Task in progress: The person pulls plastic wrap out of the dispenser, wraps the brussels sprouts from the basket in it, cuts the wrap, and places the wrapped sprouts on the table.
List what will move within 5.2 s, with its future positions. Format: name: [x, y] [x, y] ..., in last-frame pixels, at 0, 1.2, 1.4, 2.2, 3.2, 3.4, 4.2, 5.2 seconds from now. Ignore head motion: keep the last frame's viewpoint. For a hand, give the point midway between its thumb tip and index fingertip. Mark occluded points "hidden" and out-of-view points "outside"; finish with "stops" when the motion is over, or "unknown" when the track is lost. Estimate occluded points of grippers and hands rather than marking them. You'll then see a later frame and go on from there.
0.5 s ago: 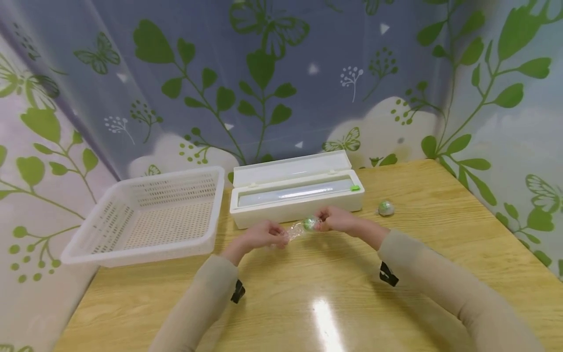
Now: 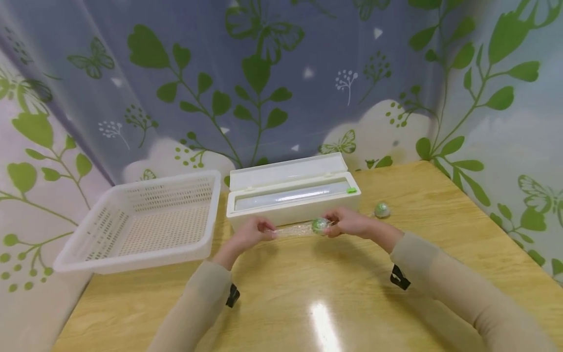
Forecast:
brussels sprout in plastic wrap: [320, 226] [310, 224] [307, 229] [310, 257] [307, 242] [306, 241] [302, 233] [300, 251]
left hand: [277, 231] [302, 225] [301, 234] [307, 250] [302, 233] [301, 230] [300, 227] [298, 248]
right hand: [319, 226] [307, 222] [306, 228] [310, 246] [306, 235] [303, 232] [303, 228] [298, 245]

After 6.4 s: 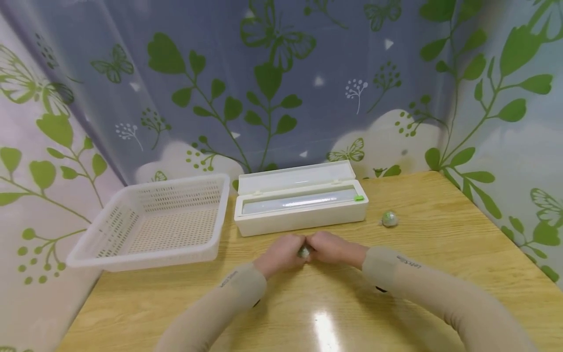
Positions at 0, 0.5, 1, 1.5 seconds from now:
brussels sprout in plastic wrap: [304, 252] [306, 252] [311, 246] [359, 236]
left hand: [306, 250] [306, 253] [293, 241] [272, 243]
right hand: [306, 249] [306, 254] [313, 242] [357, 234]

